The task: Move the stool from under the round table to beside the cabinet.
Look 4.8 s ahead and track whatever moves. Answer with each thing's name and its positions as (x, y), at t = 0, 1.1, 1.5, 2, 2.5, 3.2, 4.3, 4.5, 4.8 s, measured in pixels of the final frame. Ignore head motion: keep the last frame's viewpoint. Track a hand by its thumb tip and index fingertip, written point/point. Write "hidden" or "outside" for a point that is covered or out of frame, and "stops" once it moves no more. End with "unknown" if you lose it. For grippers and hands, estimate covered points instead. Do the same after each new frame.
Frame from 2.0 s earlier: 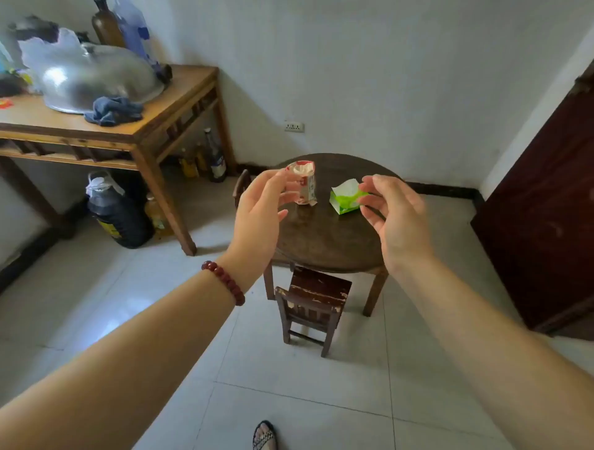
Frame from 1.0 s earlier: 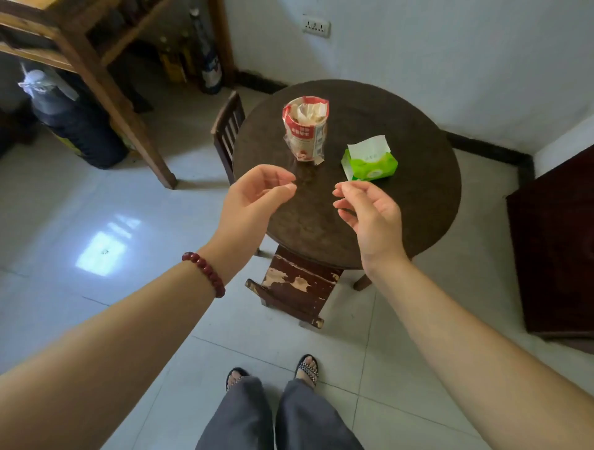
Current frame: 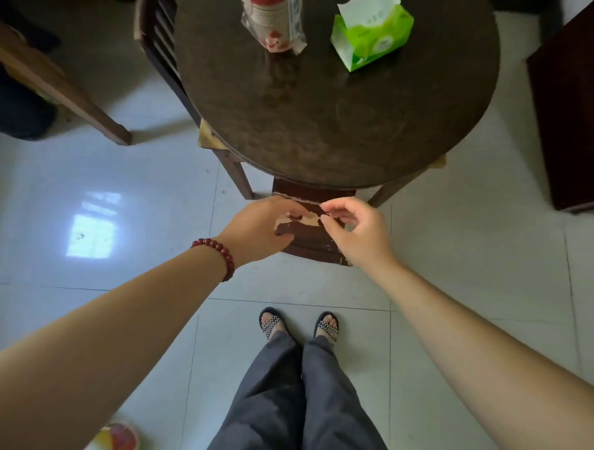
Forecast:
small wooden stool with backrest and large paint chips: (313, 225) (307, 219) (306, 217) (293, 224) (241, 249) (101, 309) outside outside outside
left hand: (294, 230)/(308, 209) (282, 246)/(288, 241) (278, 239)/(287, 233) (273, 249)/(279, 242) (215, 289)/(223, 272) (37, 396)/(42, 376) outside outside outside
right hand: (322, 214)/(320, 205) (307, 258)/(306, 242) (305, 252)/(304, 239) (303, 257)/(296, 243) (257, 282)/(239, 267) (94, 354)/(72, 362) outside outside outside

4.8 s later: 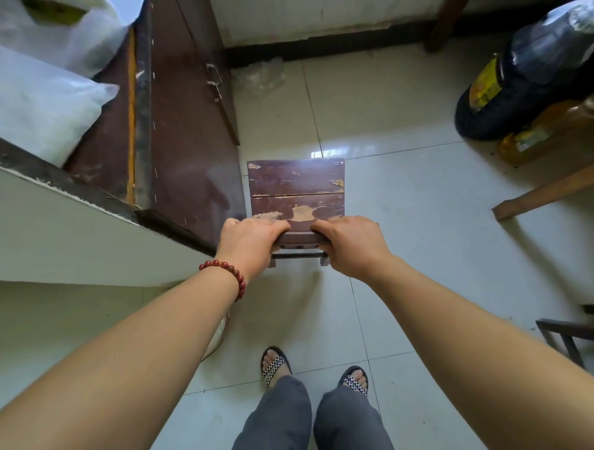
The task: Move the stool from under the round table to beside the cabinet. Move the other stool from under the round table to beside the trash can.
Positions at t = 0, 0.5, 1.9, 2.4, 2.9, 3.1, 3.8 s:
small wooden stool with backrest and large paint chips: (297, 204) (291, 207) (297, 219) (297, 219) (297, 219) (297, 219) hidden
left hand: (273, 236)/(290, 220) (265, 243)/(278, 228) (287, 155)/(286, 164) unknown
right hand: (323, 240)/(315, 230) (314, 244)/(306, 236) (314, 183)/(328, 157) outside unknown

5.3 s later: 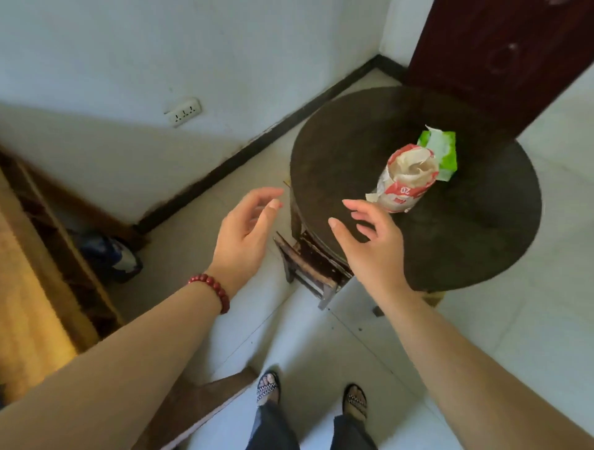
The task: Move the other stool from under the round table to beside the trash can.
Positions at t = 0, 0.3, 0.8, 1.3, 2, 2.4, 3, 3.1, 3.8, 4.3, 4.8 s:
small dark wooden stool with backrest and cracked seat: (314, 266) (314, 266) (314, 266) (314, 264) (315, 266) (317, 271) (323, 287) (329, 294) (375, 371) (445, 410) outside
left hand: (275, 200)/(287, 194) (283, 211)/(294, 206) (296, 244)/(305, 234) (285, 258)/(303, 242) (292, 259)/(302, 254) (293, 266)/(302, 261) (301, 292)/(308, 289) (306, 304)/(314, 300) (372, 401)/(375, 399) (461, 439)/(464, 444) outside
right hand: (332, 220)/(341, 201) (323, 232)/(335, 218) (321, 246)/(330, 234) (311, 266)/(322, 253) (309, 273)/(314, 266) (314, 278)/(316, 271) (320, 312)/(324, 304) (325, 325)/(330, 316) (393, 435)/(400, 428) outside outside

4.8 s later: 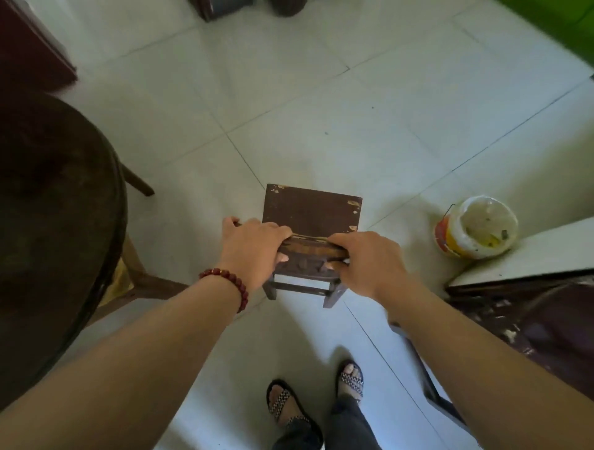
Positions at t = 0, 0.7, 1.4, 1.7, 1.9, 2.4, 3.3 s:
small dark wooden stool with backrest and cracked seat: (310, 232) (415, 172) (465, 208) (471, 216) (472, 220) stops
left hand: (287, 249)/(287, 241) (391, 180)/(393, 171) (432, 211)/(438, 207) (438, 219)/(445, 215) (439, 223)/(445, 219) (443, 231)/(449, 228) (441, 236)/(453, 227)
right hand: (331, 256)/(328, 254) (424, 201)/(420, 194) (462, 247)/(460, 235) (462, 254)/(463, 242) (462, 257)/(462, 244) (465, 268)/(468, 256) (457, 260)/(471, 250)

